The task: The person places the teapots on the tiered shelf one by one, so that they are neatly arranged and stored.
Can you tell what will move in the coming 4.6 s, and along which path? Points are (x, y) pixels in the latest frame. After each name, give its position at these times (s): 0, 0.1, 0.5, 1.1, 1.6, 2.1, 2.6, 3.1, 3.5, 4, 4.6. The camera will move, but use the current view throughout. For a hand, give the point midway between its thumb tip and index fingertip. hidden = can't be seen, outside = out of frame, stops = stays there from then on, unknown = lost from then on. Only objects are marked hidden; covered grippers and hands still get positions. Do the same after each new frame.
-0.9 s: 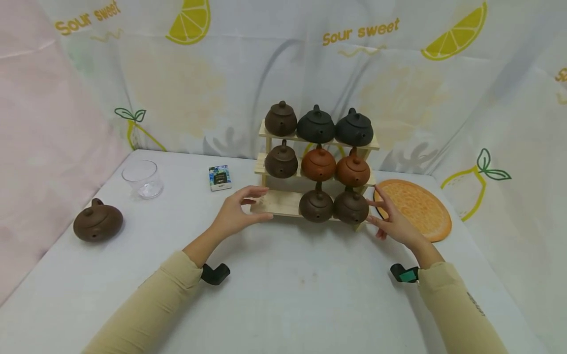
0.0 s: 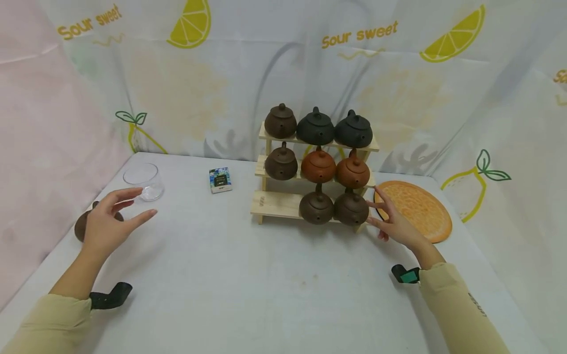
brown clay teapot: (96, 225) (96, 225) (96, 225) (99, 223) (103, 226) (108, 224) (137, 215) (179, 208) (214, 206) (249, 206) (272, 207)
left hand: (140, 201) (129, 202) (99, 213) (97, 216) (98, 218) (102, 215) (134, 210) (175, 208) (211, 206) (247, 208) (272, 209)

